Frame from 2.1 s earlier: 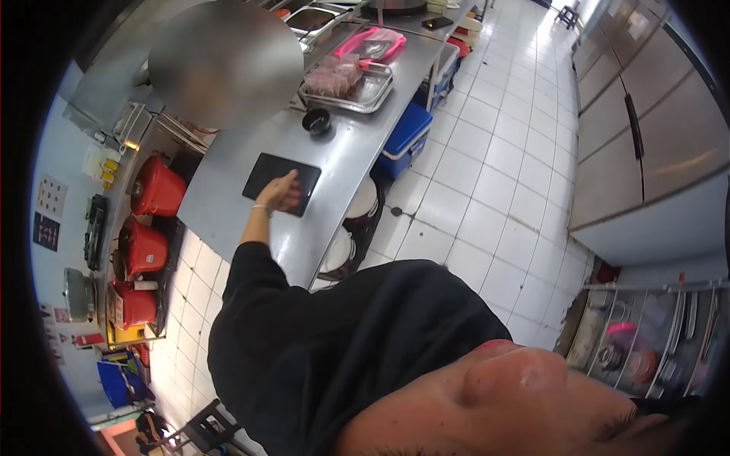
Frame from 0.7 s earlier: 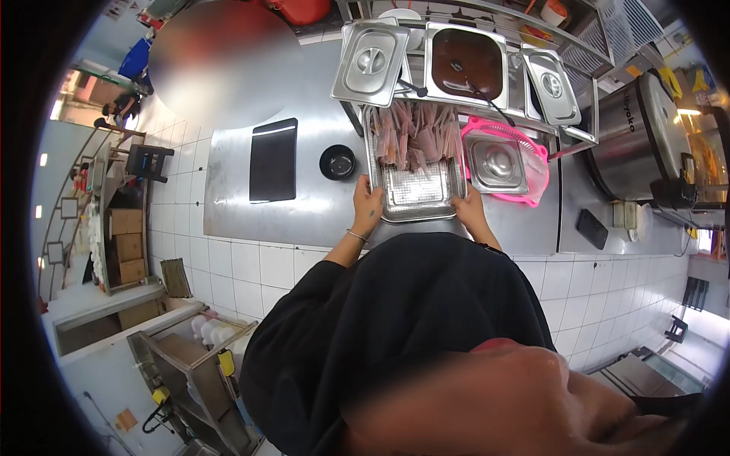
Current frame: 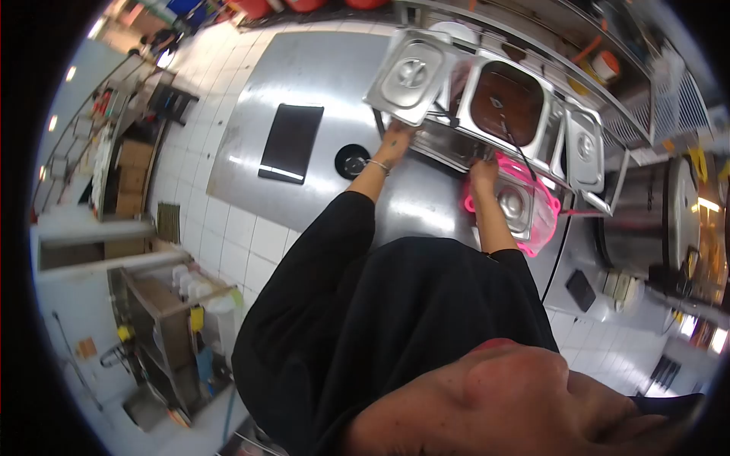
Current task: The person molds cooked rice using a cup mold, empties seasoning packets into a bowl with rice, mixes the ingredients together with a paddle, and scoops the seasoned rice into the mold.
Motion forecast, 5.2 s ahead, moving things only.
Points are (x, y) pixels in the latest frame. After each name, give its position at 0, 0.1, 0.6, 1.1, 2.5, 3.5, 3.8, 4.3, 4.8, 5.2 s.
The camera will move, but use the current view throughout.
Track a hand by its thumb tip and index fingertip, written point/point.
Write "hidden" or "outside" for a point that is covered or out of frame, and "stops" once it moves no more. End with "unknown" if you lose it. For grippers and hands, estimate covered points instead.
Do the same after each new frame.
small black cup mold: (352, 161) (352, 161) (331, 168) (203, 215) (119, 174) (98, 164) (98, 153) (101, 146) stops
left hand: (420, 125)/(418, 118) (410, 134)/(402, 119) (343, 182)/(312, 159) (204, 219)/(184, 210) (118, 169)/(113, 177) (92, 167)/(96, 163) (93, 157)/(97, 152) (95, 150)/(100, 145) (96, 146)/(100, 140) (95, 146)/(99, 139)
right hand: (474, 157)/(482, 149) (477, 151)/(482, 144) (482, 140)/(485, 147) (239, 199)/(239, 178) (182, 137)/(187, 132) (106, 129)/(109, 126) (108, 127)/(110, 123) (107, 129)/(109, 125) (105, 128)/(107, 127) (103, 134)/(104, 133)

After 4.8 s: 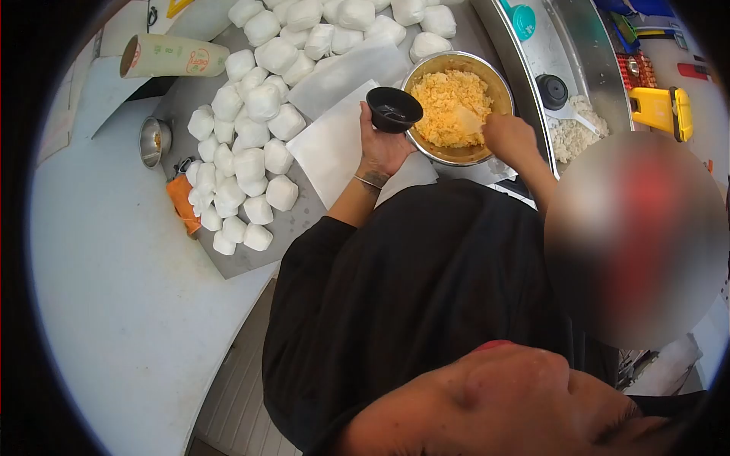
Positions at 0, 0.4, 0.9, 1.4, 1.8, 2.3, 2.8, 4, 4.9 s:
small black cup mold: (394, 109) (396, 109) (381, 115) (377, 112) (376, 112) (375, 114) (373, 113) (411, 113) (452, 115)
cream plastic rice paddle: (471, 120) (449, 124) (434, 126) (425, 103) (447, 80) (450, 102) (474, 110) (474, 113) (466, 122)
left hand: (360, 102)/(407, 94) (361, 101)/(410, 91) (346, 113)/(399, 97) (341, 110)/(394, 95) (341, 110)/(392, 95) (340, 112)/(392, 97) (335, 111)/(387, 93) (399, 93)/(403, 100) (439, 86)/(458, 93)
right hand: (491, 127)/(495, 131) (465, 139)/(467, 136) (472, 150)/(473, 143) (468, 117)/(442, 103) (475, 105)/(470, 85) (476, 132)/(476, 114) (496, 117)/(503, 119) (488, 125)/(482, 123) (483, 134)/(489, 153)

